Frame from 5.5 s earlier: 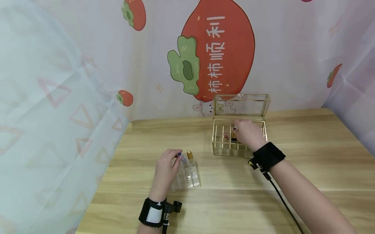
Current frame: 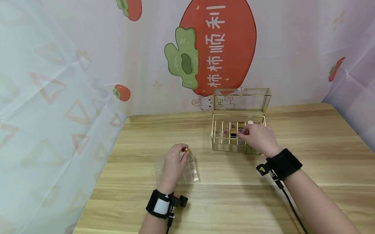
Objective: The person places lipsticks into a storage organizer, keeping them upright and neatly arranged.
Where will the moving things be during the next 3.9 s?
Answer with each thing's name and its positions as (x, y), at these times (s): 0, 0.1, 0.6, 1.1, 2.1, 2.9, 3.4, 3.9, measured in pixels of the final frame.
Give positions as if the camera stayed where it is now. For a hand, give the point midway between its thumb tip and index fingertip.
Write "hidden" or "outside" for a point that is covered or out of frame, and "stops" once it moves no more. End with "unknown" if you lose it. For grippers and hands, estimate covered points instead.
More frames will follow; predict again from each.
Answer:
slim rounded gold lipstick: (186, 150) (186, 150) (185, 149) (186, 146) (207, 151) (218, 136) (245, 127) (252, 130)
left hand: (186, 150) (186, 150) (185, 149) (180, 144) (199, 152) (193, 148) (188, 155) (183, 156)
right hand: (239, 138) (239, 138) (239, 137) (233, 132) (203, 154) (214, 140) (239, 129) (248, 134)

